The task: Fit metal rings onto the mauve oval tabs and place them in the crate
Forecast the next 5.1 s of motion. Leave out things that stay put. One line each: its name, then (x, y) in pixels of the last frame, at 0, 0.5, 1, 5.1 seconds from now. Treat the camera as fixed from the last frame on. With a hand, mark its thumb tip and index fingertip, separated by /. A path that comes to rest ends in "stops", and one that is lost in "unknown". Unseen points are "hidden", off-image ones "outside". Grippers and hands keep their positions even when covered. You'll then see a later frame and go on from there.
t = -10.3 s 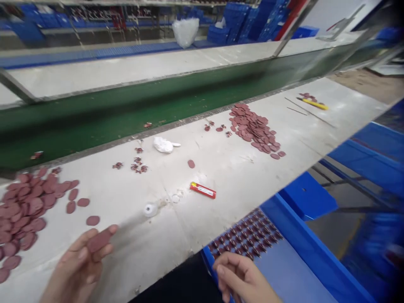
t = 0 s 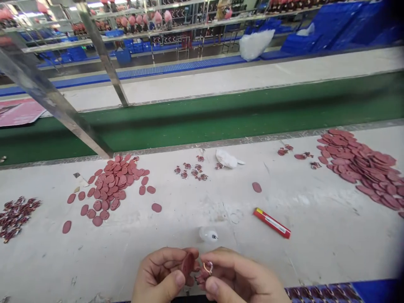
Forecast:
mauve oval tab: (188, 265) (195, 272) (198, 275) outside
metal ring fitting: hidden (205, 270) (206, 269) outside
left hand: (183, 272)/(185, 256) (193, 283)/(192, 278) (195, 280)/(194, 279) unknown

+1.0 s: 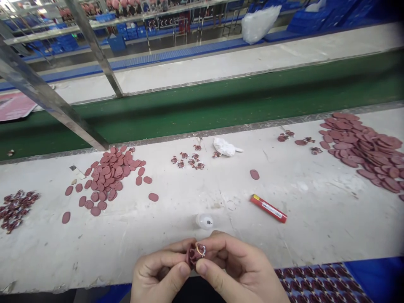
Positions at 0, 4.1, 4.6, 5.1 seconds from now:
mauve oval tab: (190, 257) outside outside hidden
metal ring fitting: (198, 252) outside outside hidden
mauve oval tab: (153, 197) (153, 197) (157, 211) (162, 229)
right hand: (196, 256)/(194, 254) outside outside (290, 287)/(271, 289)

